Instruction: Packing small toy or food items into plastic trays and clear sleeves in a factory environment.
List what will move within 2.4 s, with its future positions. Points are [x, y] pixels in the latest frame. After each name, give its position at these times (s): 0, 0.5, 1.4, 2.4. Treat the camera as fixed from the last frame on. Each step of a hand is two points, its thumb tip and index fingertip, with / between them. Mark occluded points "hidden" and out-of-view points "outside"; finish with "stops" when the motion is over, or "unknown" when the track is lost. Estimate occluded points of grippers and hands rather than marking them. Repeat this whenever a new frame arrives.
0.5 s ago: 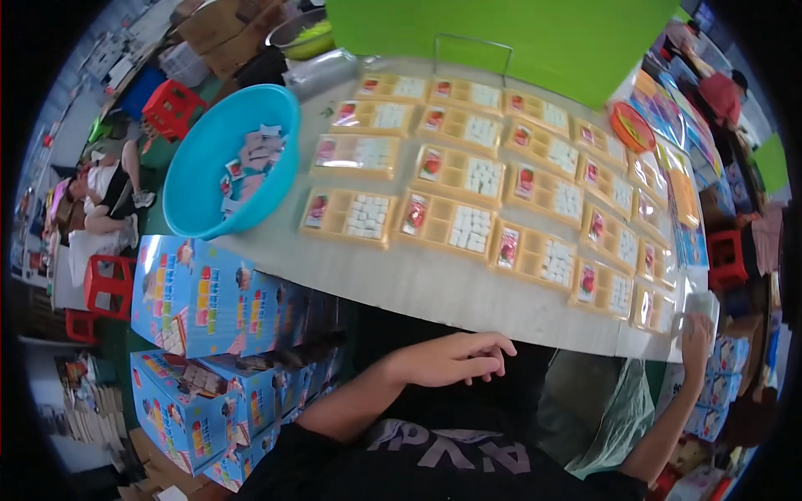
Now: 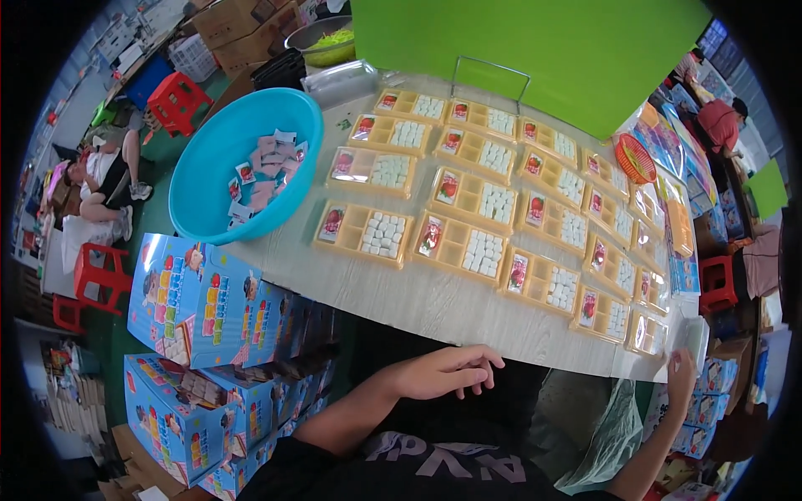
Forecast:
clear plastic tray lid: [690, 342] [729, 331] outside hidden
left hand: [484, 374]/[500, 368] [476, 378]/[495, 366] [407, 341]/[422, 344] [449, 362]/[444, 355]
right hand: [676, 363]/[678, 356] [720, 320]/[724, 313] [317, 32]/[316, 28] [720, 317]/[719, 314]

